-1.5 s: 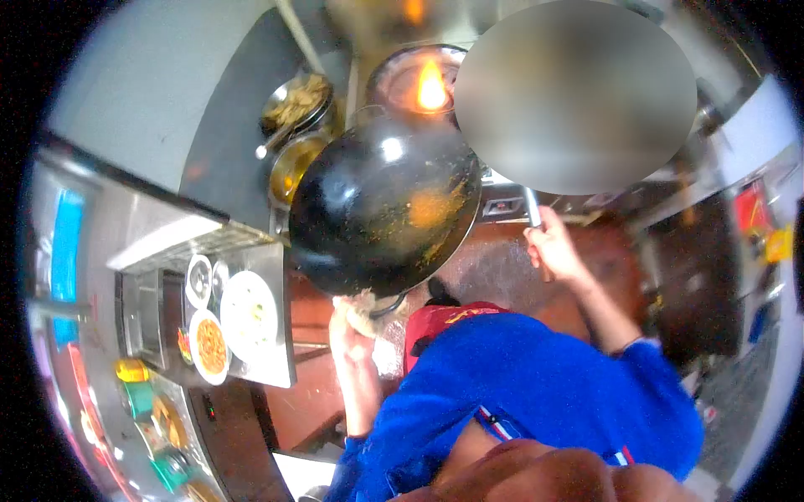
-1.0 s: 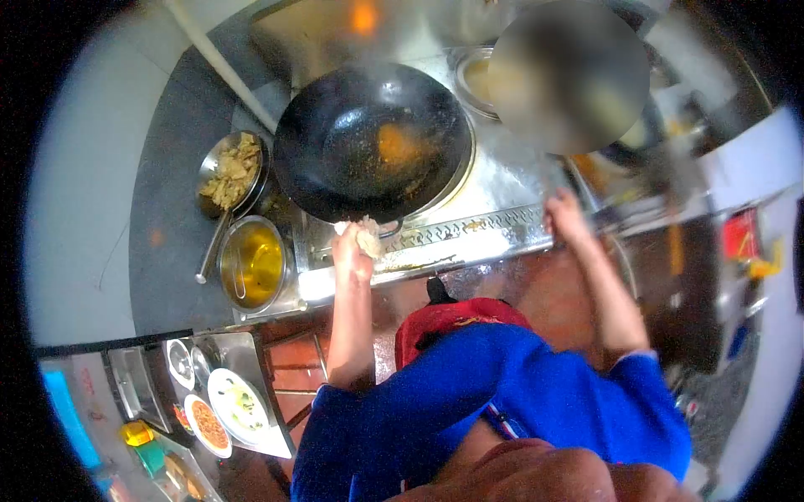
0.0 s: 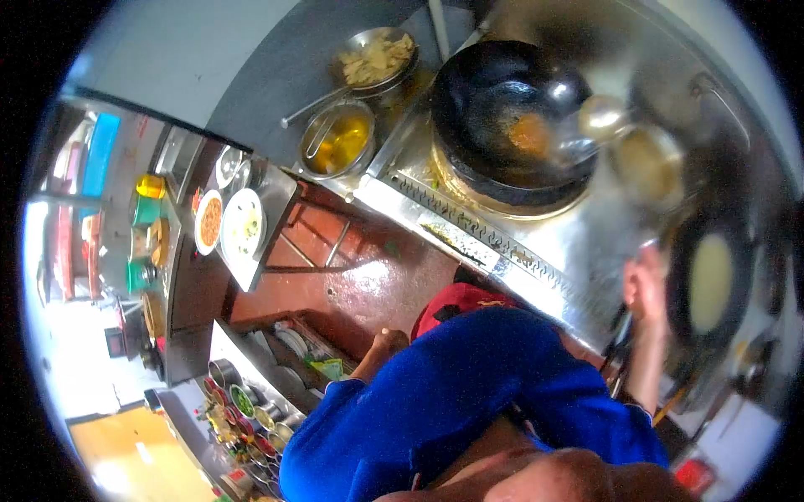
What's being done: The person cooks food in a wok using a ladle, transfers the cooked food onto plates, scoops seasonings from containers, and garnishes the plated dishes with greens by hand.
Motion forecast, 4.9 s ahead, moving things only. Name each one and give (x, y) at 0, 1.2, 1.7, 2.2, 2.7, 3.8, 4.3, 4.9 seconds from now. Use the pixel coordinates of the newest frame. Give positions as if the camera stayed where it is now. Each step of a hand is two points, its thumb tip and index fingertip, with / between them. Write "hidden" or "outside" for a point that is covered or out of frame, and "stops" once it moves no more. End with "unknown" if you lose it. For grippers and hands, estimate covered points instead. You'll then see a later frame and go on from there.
long steel ladle with wooden grip: (624, 182) (619, 240) (593, 266) stops
crumpled beige cloth: hidden (396, 314) (401, 315) (406, 317) (399, 312) (383, 327) (387, 334) (390, 325)
bamboo wok brush: (647, 310) (647, 310) (661, 317) (680, 307) (477, 160) hidden (470, 111) (445, 121)
left hand: (398, 329)/(406, 333) (400, 301)/(404, 307) (407, 311)/(409, 318) (413, 304)/(415, 311) (397, 303)/(397, 302) (381, 318)/(381, 317) (384, 324)/(385, 325) (389, 318)/(389, 318)
right hand: (636, 264)/(642, 243) (595, 309)/(609, 290) (629, 353)/(645, 346) (674, 369)/(693, 336) (587, 170)/(560, 146) (553, 133)/(525, 104) (538, 144)/(511, 113) (508, 165)/(489, 129)

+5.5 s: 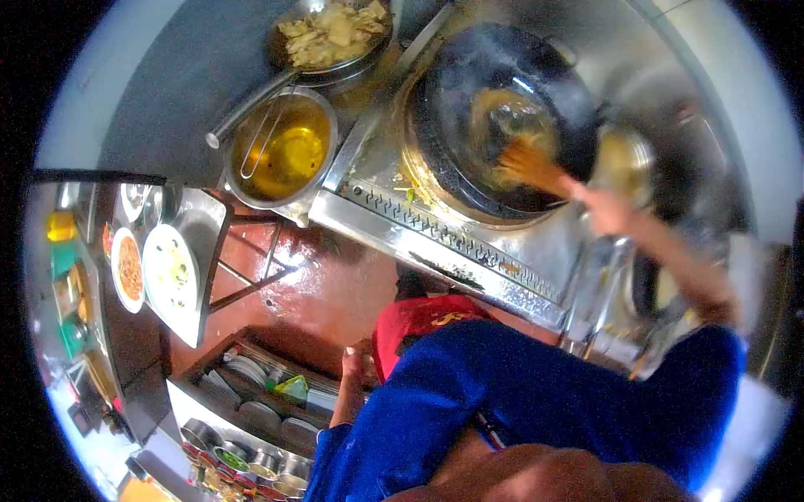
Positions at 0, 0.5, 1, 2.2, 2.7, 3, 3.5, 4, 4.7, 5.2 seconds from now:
black wok: (509, 113) (509, 113) (509, 113) (517, 116) (517, 131) (536, 138) (593, 165) (581, 156) (510, 118) (510, 118)
long steel ladle with wooden grip: (580, 270) (580, 270) (580, 270) (570, 266) (552, 232) (498, 203) (516, 181) (520, 193) (571, 215) (621, 266)
crumpled beige cloth: (366, 352) (363, 354) (355, 344) (466, 196) (474, 243) (483, 254) (556, 285) (543, 270) (480, 106) (609, 203)
bamboo wok brush: (540, 171) (523, 185) (547, 177) (604, 279) stops
left hand: (363, 345)/(366, 341) (359, 336)/(362, 334) (350, 327)/(356, 325) (467, 174)/(469, 170) (481, 221)/(476, 211) (491, 233)/(491, 212) (558, 299)/(554, 277) (548, 280)/(551, 247) (488, 102)/(479, 87) (624, 207)/(625, 199)
right hand: (595, 209)/(572, 174) (568, 235)/(544, 181) (589, 217)/(571, 176) (558, 324)/(568, 319) (546, 338)/(551, 322) (509, 324)/(515, 309) (498, 296)/(509, 285) (505, 302)/(514, 294) (551, 302)/(561, 294) (551, 327)/(560, 325)

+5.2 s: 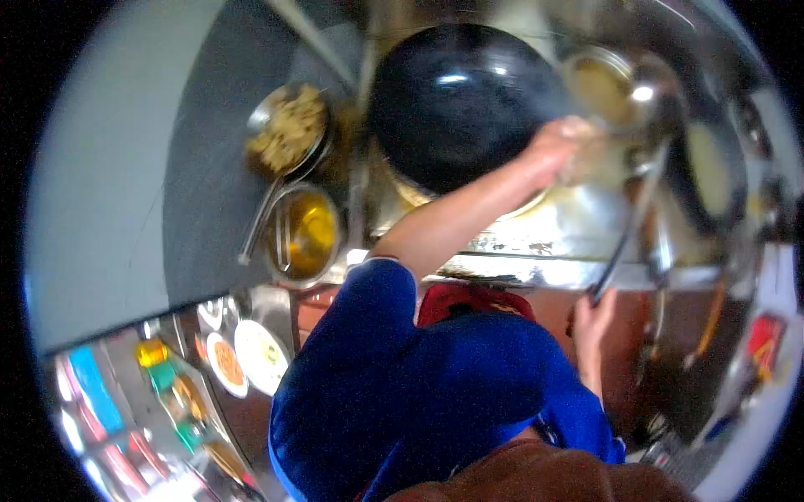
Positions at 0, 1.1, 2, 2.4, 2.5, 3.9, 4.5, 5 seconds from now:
long steel ladle with wooden grip: (643, 198) (405, 201) (270, 189) (273, 203) (271, 206) (416, 213) (541, 194) (383, 462)
crumpled beige cloth: (577, 148) (268, 222) (240, 208) (239, 210) (239, 211) (273, 215) (338, 386) (446, 483)
steel strainer of fried pieces: (286, 128) (286, 128) (262, 114) (255, 120) (256, 120) (277, 138) (277, 138) hidden
wire strainer rack: (283, 232) hidden (243, 183) (242, 186) (243, 187) (277, 192) hidden hidden
left hand: (592, 143)/(592, 133) (267, 212)/(263, 207) (243, 209)/(233, 199) (246, 214)/(235, 204) (247, 214)/(236, 202) (274, 215)/(271, 208) (323, 380)/(329, 375) (427, 490)/(433, 479)
right hand: (581, 296)/(590, 291) (429, 308)/(433, 294) (292, 234)/(296, 217) (290, 214)/(293, 220) (289, 215)/(291, 221) (433, 274)/(442, 253) (563, 251)/(566, 229) (432, 464)/(417, 447)

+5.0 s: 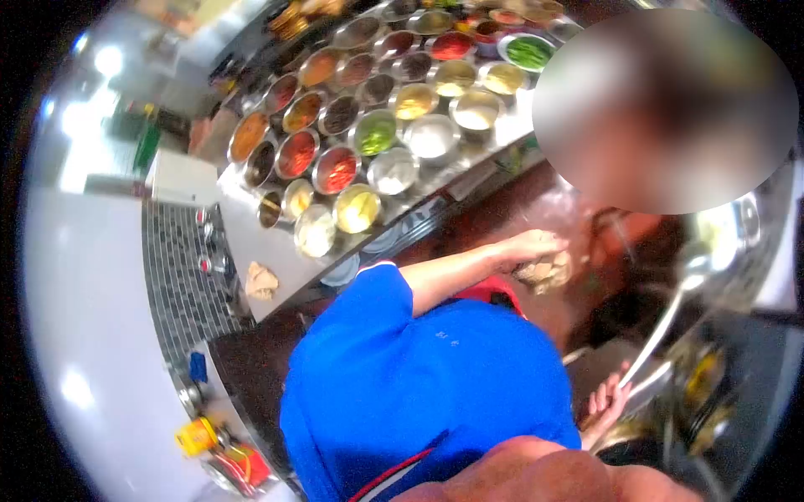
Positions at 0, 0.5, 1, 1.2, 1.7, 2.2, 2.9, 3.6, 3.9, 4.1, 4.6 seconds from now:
long steel ladle with wooden grip: (661, 326) (336, 108) (318, 110) (313, 105) (321, 101) (296, 108) (276, 123) (345, 78) (384, 58) (406, 43) (432, 39)
crumpled beige cloth: (544, 270) (281, 160) (287, 137) (293, 135) (288, 122) (290, 130) (302, 137) (354, 104) (392, 81) (410, 65) (433, 60)
left hand: (565, 246)/(561, 262) (274, 142)/(276, 139) (285, 125)/(282, 128) (294, 124)/(291, 127) (282, 112)/(283, 113) (283, 116)/(284, 119) (292, 128)/(297, 131) (342, 96)/(349, 97) (381, 72)/(386, 77) (400, 56)/(407, 62) (428, 49)/(435, 58)
right hand: (622, 381)/(631, 363) (351, 158)/(360, 145) (352, 122)/(346, 107) (343, 117)/(344, 109) (357, 102)/(353, 94) (315, 107)/(319, 110) (275, 146)/(278, 153) (498, 26)/(507, 28) (503, 8)/(507, 14) (490, 12)/(491, 13) (508, 12)/(507, 19)

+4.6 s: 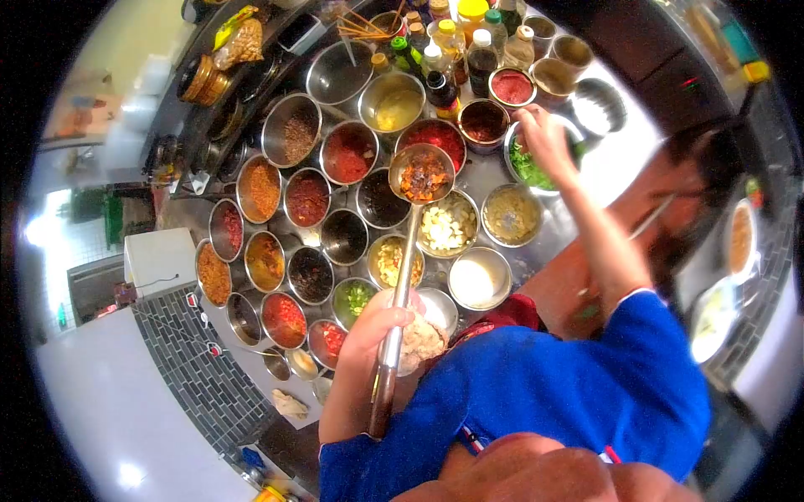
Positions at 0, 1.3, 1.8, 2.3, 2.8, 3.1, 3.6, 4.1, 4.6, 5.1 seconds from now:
long steel ladle with wooden grip: (407, 257) (442, 314) (580, 490) outside outside outside outside outside outside outside
crumpled beige cloth: (421, 340) (442, 365) (516, 465) (524, 419) (539, 411) (557, 403) (555, 403) (536, 392) (533, 397) (540, 408)
left hand: (408, 315)/(420, 309) (458, 342)/(459, 339) (543, 461)/(542, 455) (534, 413)/(533, 420) (554, 406)/(549, 408) (568, 401)/(566, 400) (566, 401)/(565, 399) (550, 389)/(550, 386) (544, 394)/(543, 394) (553, 404)/(551, 404)
right hand: (522, 113)/(518, 121) (464, 386)/(458, 381) outside/(542, 500) outside outside outside outside outside outside outside

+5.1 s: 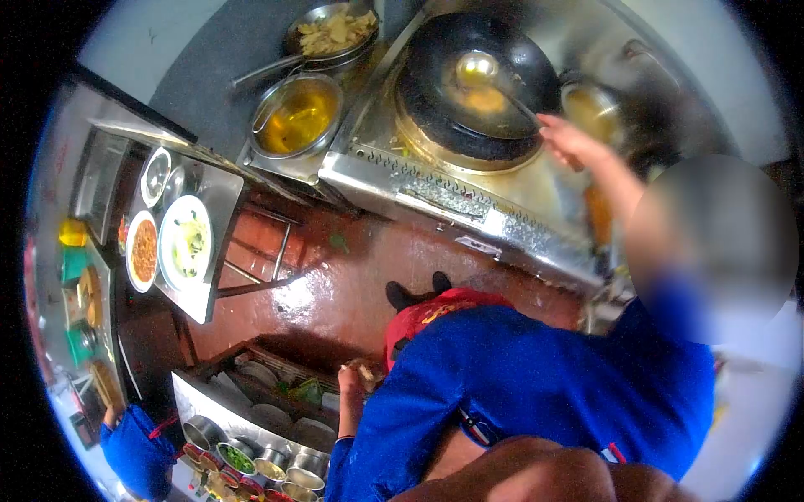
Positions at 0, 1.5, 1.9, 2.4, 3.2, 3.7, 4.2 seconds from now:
long steel ladle with wooden grip: (515, 103) (549, 124) (507, 103) (524, 123) (512, 111) (517, 121) (569, 148)
crumpled beige cloth: (368, 375) (373, 378) (371, 381) (376, 383) (381, 384) (394, 397) (395, 407)
left hand: (359, 361)/(360, 360) (366, 366)/(368, 364) (366, 370)/(368, 370) (369, 366)/(373, 365) (376, 375)/(379, 371) (383, 387)/(388, 384) (386, 404)/(384, 402)
right hand: (542, 131)/(540, 116) (582, 155)/(576, 144) (530, 129)/(530, 118) (561, 148)/(555, 136) (541, 138)/(537, 125) (556, 150)/(548, 137) (599, 182)/(601, 157)

